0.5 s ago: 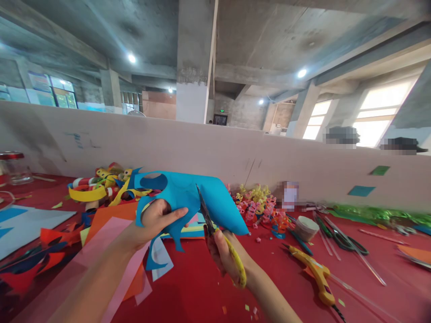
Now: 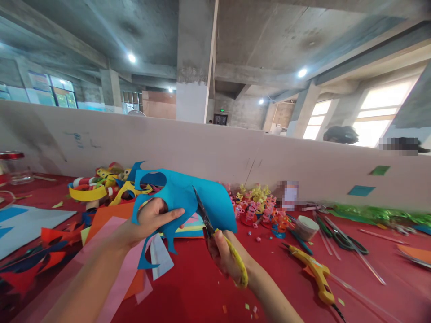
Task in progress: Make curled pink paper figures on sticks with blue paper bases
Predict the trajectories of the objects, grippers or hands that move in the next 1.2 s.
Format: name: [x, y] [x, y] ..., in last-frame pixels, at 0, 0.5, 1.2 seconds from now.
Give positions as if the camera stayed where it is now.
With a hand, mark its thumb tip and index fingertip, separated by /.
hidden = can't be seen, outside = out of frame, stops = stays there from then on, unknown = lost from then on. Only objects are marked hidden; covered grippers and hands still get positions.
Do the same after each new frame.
left hand: [186, 212]/[160, 219] [181, 208]/[156, 209] [175, 196]/[164, 201]
right hand: [211, 231]/[219, 254] [212, 232]/[215, 257] [217, 228]/[217, 263]

